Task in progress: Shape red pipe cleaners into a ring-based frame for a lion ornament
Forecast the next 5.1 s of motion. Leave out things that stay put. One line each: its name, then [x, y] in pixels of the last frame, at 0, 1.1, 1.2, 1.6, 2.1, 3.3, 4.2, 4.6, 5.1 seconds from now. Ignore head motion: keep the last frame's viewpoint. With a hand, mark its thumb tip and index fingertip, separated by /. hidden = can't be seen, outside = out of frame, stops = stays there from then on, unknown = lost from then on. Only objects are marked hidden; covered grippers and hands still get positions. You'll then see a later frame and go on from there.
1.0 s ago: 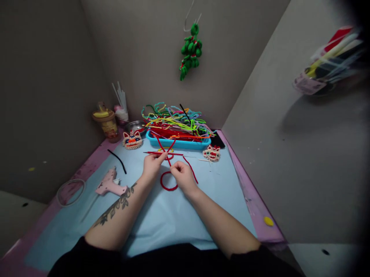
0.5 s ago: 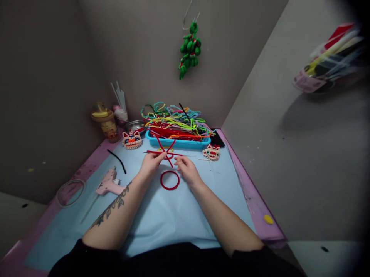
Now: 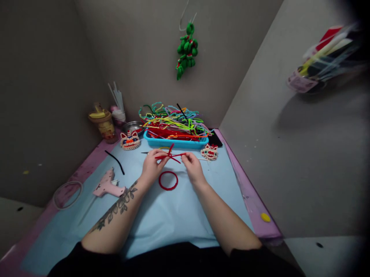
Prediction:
right hand: [182, 155]/[182, 157] [173, 163]/[174, 165] [173, 162]/[174, 165] [171, 165]/[172, 167] [170, 169]/[169, 169] [173, 164]/[174, 167] [175, 161]/[175, 162] [172, 163]/[172, 163] [171, 167]/[170, 168]

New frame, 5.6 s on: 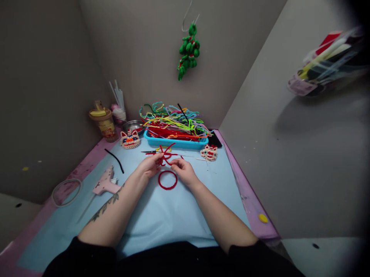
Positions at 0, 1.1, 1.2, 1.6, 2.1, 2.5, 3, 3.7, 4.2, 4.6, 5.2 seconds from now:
red pipe cleaner star frame: [164, 155] [174, 159] [175, 160] [177, 161] [181, 155] [174, 157] [172, 159] [166, 156] [166, 156] [163, 154] [166, 158]
left hand: [165, 154]/[163, 157] [176, 161]/[173, 159] [176, 162]/[173, 159] [174, 164]/[171, 159] [170, 156]/[165, 151] [175, 158]/[167, 149] [173, 158]/[166, 151] [169, 155]/[164, 156] [167, 155]/[163, 157] unknown
right hand: [171, 165]/[171, 165] [175, 160]/[176, 162] [174, 160]/[177, 164] [176, 161]/[180, 164] [181, 155]/[183, 159] [174, 158]/[175, 161] [171, 163]/[171, 163] [171, 165]/[170, 165] [173, 163]/[172, 164] [170, 166]/[168, 166] [177, 159]/[173, 159]

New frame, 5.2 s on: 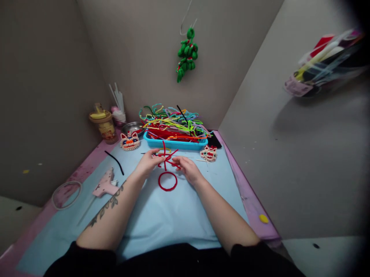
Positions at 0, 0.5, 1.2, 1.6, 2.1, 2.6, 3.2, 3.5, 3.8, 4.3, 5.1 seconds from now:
red pipe cleaner star frame: [165, 159] [171, 157] [171, 158] [170, 158] [165, 156] [164, 157] [166, 161] [171, 156] [172, 155] [169, 157] [171, 159]
left hand: [167, 158]/[162, 151] [167, 155]/[160, 146] [172, 159]/[162, 149] [172, 158]/[166, 153] [167, 155]/[162, 152] [165, 155]/[161, 157] [168, 162]/[159, 147] [163, 153]/[154, 142] [169, 157]/[163, 147] [170, 157]/[156, 149] [173, 159]/[165, 153]
right hand: [176, 161]/[172, 160] [172, 164]/[173, 167] [170, 163]/[171, 164] [170, 164]/[169, 163] [171, 166]/[170, 165] [170, 168]/[169, 168] [170, 167]/[170, 170] [173, 163]/[173, 165] [173, 162]/[173, 164] [170, 165]/[170, 167] [170, 164]/[169, 163]

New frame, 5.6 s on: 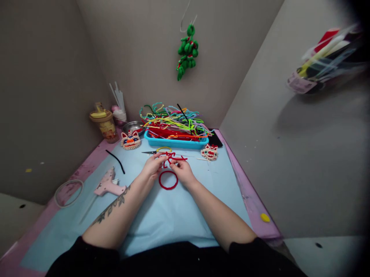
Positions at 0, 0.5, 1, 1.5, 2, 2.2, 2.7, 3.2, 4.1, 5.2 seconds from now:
red pipe cleaner star frame: [168, 158] [166, 157] [163, 156] [165, 157] [165, 156] [168, 157] [176, 154] [175, 155] [174, 156] [168, 157]
right hand: [170, 164]/[170, 166] [170, 166]/[170, 167] [170, 165]/[170, 162] [171, 165]/[170, 165] [172, 165]/[171, 165] [173, 164]/[171, 157] [176, 160]/[178, 160] [175, 161]/[176, 161] [174, 160]/[176, 164] [169, 164]/[168, 163]

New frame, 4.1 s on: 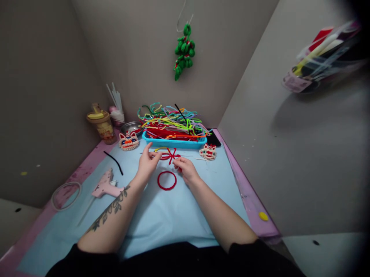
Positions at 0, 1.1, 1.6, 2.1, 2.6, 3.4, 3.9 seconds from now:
red pipe cleaner star frame: [172, 156] [166, 157] [164, 157] [163, 157] [164, 158] [166, 157] [171, 156]
left hand: [164, 153]/[154, 143] [167, 154]/[159, 151] [165, 154]/[160, 156] [162, 154]/[158, 155] [163, 155]/[159, 156] [167, 155]/[156, 147] [166, 156]/[158, 144]
right hand: [173, 161]/[174, 164] [167, 164]/[166, 164] [168, 166]/[168, 165] [168, 166]/[168, 166] [169, 167]/[169, 167] [176, 161]/[173, 157] [177, 159]/[175, 158]

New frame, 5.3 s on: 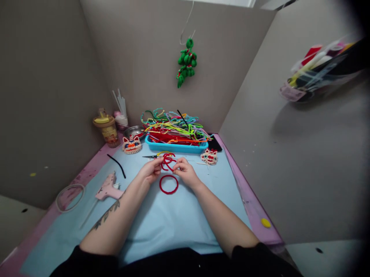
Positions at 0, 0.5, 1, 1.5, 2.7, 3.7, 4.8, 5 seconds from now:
red pipe cleaner star frame: [166, 161] [173, 161] [176, 162] [178, 161] [180, 162] [174, 163] [169, 162] [169, 161]
left hand: [166, 158]/[163, 159] [174, 162]/[165, 152] [172, 168]/[166, 148] [169, 164]/[165, 150] [173, 167]/[171, 165] [175, 163]/[162, 151] [169, 158]/[159, 153] [170, 159]/[160, 152]
right hand: [173, 171]/[172, 171] [174, 165]/[174, 167] [177, 162]/[180, 167] [180, 162]/[182, 167] [181, 161]/[184, 167] [176, 162]/[175, 168] [170, 169]/[169, 169] [170, 169]/[168, 171]

